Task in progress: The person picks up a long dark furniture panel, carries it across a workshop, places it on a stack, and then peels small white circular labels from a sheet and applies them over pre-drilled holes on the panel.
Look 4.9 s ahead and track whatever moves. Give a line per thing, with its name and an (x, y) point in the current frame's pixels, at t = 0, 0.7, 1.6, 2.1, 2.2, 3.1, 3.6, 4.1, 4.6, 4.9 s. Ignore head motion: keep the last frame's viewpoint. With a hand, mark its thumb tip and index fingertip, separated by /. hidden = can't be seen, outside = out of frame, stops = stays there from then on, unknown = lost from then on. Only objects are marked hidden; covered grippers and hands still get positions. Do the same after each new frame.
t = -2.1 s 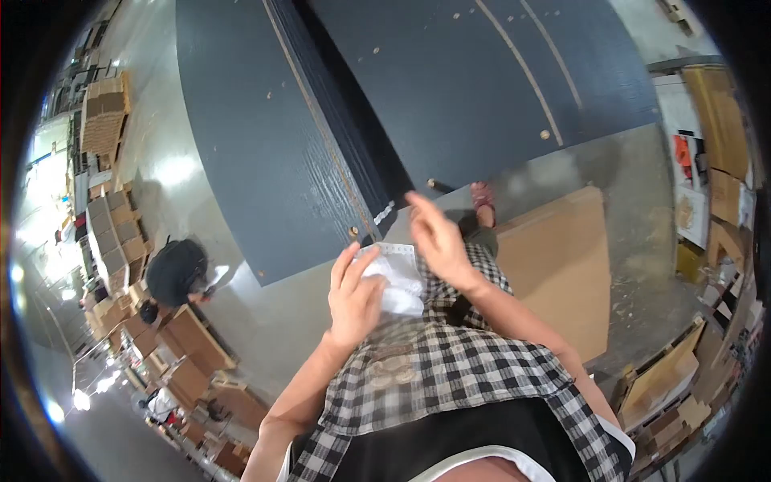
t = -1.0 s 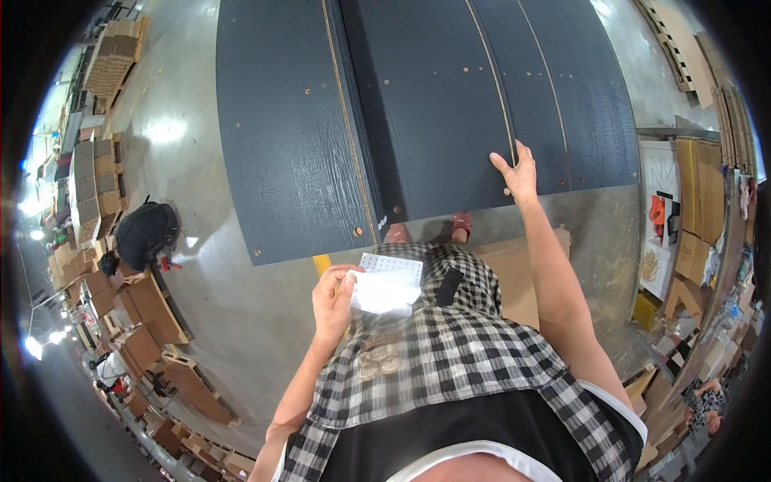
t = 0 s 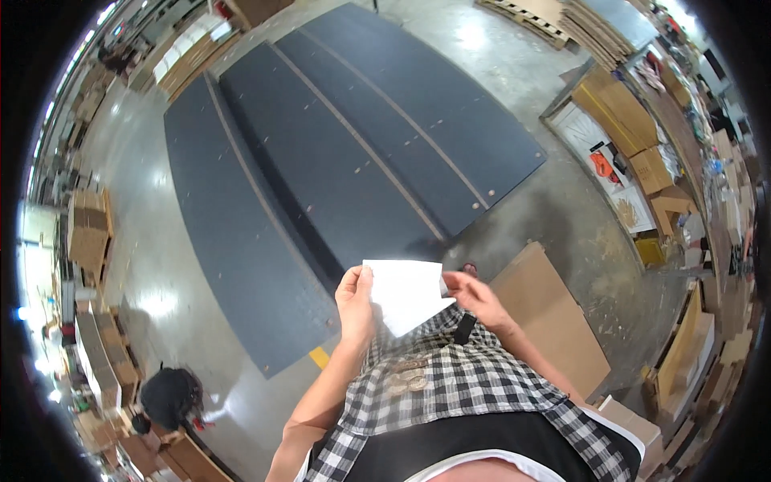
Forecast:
white label sheet: (404, 293) (417, 161) (434, 127) (434, 127) (434, 127) (434, 127) (434, 127) (434, 127) hidden hidden
long dark furniture panel: (620, 19) (620, 19) (620, 19) (620, 19) (620, 19) (621, 20) (629, 29) (617, 36) (577, 48) (615, 28)
left hand: (367, 269)/(375, 272) (375, 176)/(382, 176) (570, 32)/(559, 31) (485, 77)/(473, 77) (478, 83)/(467, 86) outside/(546, 3) (580, 16)/(565, 23) (542, 27)/(527, 37) (519, 37)/(510, 63) (526, 33)/(504, 57)
right hand: (456, 293)/(445, 274) (583, 224)/(575, 224) (626, 107)/(619, 105) (634, 118)/(630, 117) (637, 109)/(633, 107) (634, 53)/(626, 58) (643, 61)/(635, 62) (632, 71)/(622, 85) (640, 29)/(639, 29) (642, 32)/(647, 33)

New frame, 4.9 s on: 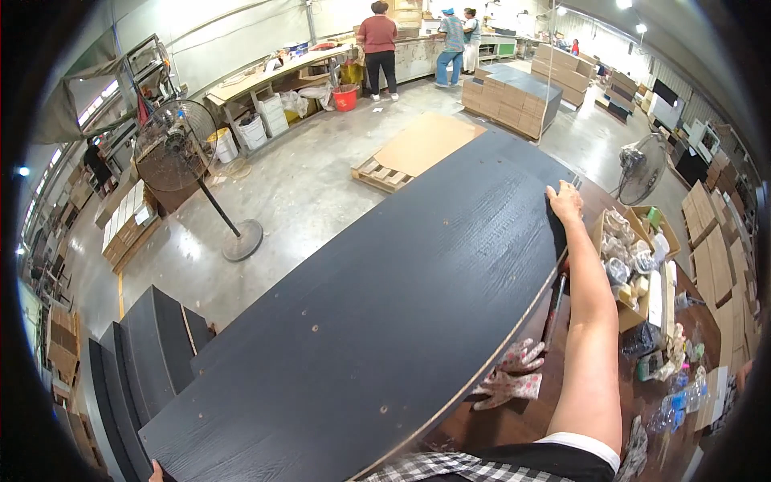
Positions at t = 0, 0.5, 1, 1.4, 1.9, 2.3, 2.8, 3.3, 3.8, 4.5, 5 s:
long dark furniture panel: (379, 319) (379, 329) (373, 328) (370, 336) (360, 355) (362, 357) (356, 352) (359, 346) (363, 362) (348, 354) (366, 376)
left hand: (150, 451)/(160, 457) (153, 461)/(164, 468) (151, 457)/(163, 464) (154, 463)/(166, 469) (144, 457)/(156, 462) (147, 460)/(159, 465) (153, 362)/(152, 354) (260, 318)/(253, 333) (262, 329)/(260, 339) (255, 317)/(248, 330) (268, 340)/(259, 355)
right hand: (549, 188)/(562, 181) (552, 175)/(564, 185) (549, 177)/(558, 186) (547, 177)/(555, 185) (551, 188)/(559, 198) (554, 188)/(563, 198) (600, 232)/(600, 221) (462, 374)/(442, 368) (455, 399)/(445, 385) (443, 384)/(424, 379) (464, 402)/(444, 393)

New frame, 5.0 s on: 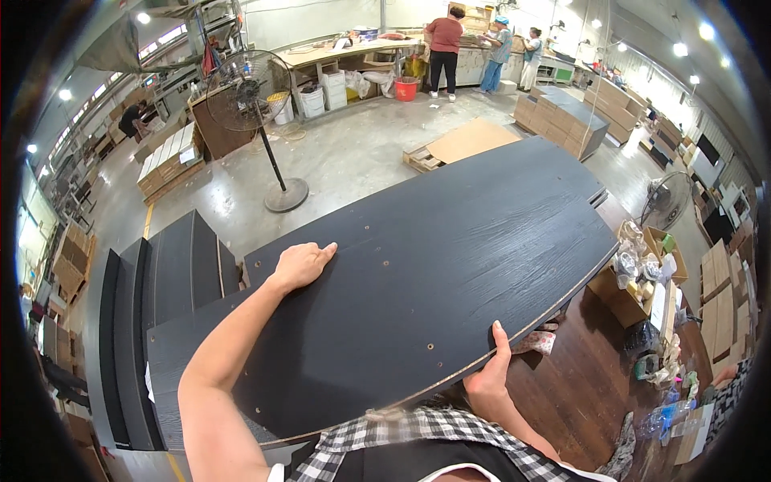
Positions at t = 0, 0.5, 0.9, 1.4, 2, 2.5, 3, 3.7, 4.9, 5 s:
long dark furniture panel: (404, 307) (403, 312) (391, 332) (391, 325) (400, 331) (362, 374) (286, 440) (237, 450) (173, 409) (171, 405)
left hand: (334, 246)/(314, 265) (335, 260)/(318, 274) (286, 291)/(274, 291) (265, 285)/(259, 306) (255, 302)/(246, 320) (200, 353)/(195, 366) (171, 448)/(182, 457) outside outside outside
right hand: (498, 324)/(479, 317) (475, 343)/(484, 321) (500, 339)/(484, 331) (507, 336)/(488, 334) (510, 339)/(488, 341) (486, 379)/(461, 375) (390, 436)/(380, 422) (208, 399)/(221, 399) (162, 399)/(169, 403) (163, 399)/(171, 402)

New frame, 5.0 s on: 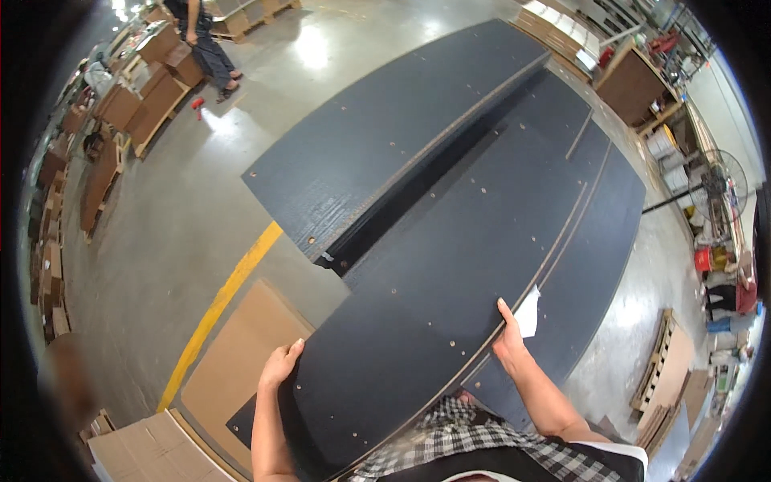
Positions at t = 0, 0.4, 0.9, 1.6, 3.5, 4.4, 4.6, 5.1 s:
long dark furniture panel: (448, 265) (453, 261) (438, 267) (460, 229) (424, 224) (432, 223) (433, 222) (415, 228)
left hand: (300, 342)/(299, 349) (315, 300)/(307, 316) (218, 422)/(233, 417) (265, 378)/(282, 371) (390, 293)/(365, 301) (402, 292)/(365, 293) (390, 306)/(364, 305) (414, 354)/(445, 357)
right hand: (500, 301)/(489, 300) (517, 262)/(506, 263) (484, 293)/(481, 288) (501, 257)/(498, 258) (544, 197)/(537, 205) (549, 201)/(541, 211) (545, 218)/(534, 228) (478, 292)/(476, 303)

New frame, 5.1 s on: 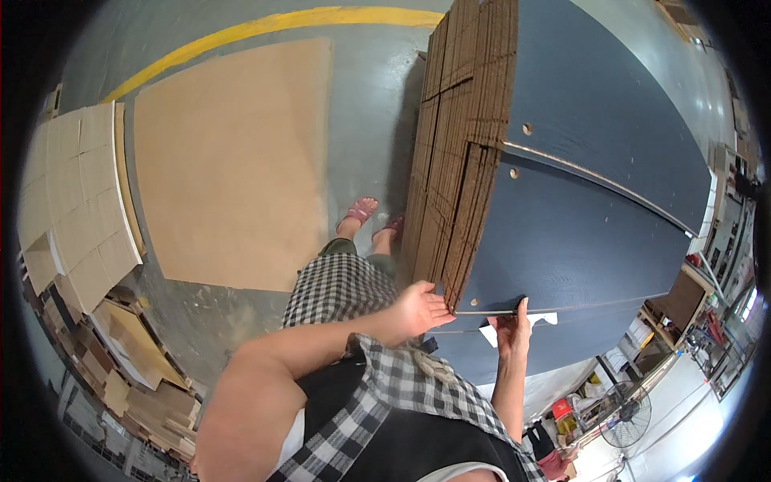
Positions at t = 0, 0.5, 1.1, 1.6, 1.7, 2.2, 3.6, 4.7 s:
long dark furniture panel: (584, 239) (584, 240) (559, 227) (531, 197) (544, 205) (545, 204) (567, 126) (567, 126)
left hand: (431, 279)/(442, 301) (438, 271)/(435, 284) (541, 28)/outside outside outside (566, 7)/outside (638, 28)/(607, 7) (648, 35)/(626, 14)
right hand: (525, 299)/(508, 295) (524, 297)/(498, 297) (513, 290)/(491, 286) (500, 280)/(482, 274) (505, 286)/(492, 274) (503, 284)/(485, 278) (614, 321)/(612, 301) (608, 311)/(607, 303)

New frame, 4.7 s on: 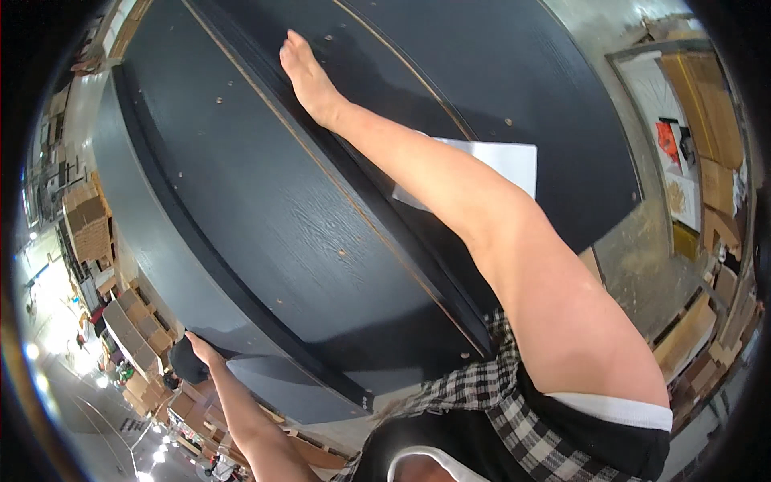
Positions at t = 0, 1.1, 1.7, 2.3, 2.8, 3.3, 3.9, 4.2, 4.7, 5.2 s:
long dark furniture panel: (271, 187) (271, 187) (271, 187) (347, 284) (340, 284) (334, 284) (343, 284) (346, 286) (346, 286) (334, 276)
left hand: (184, 328)/(196, 329) (192, 343)/(204, 335) (215, 356)/(227, 346) (215, 361)/(232, 351) (217, 362)/(233, 349) (218, 361)/(232, 349) (219, 359)/(236, 346) (233, 373)/(229, 366) (384, 368)/(413, 354) (378, 360)/(402, 341)
right hand: (289, 49)/(288, 37) (470, 289)/(464, 284) (483, 337)/(486, 307) (460, 348)/(478, 306) (460, 349)/(480, 304) (462, 348)/(481, 303) (452, 345)/(480, 298) (468, 344)/(486, 296) (467, 351)/(469, 310) (460, 342)/(447, 332)

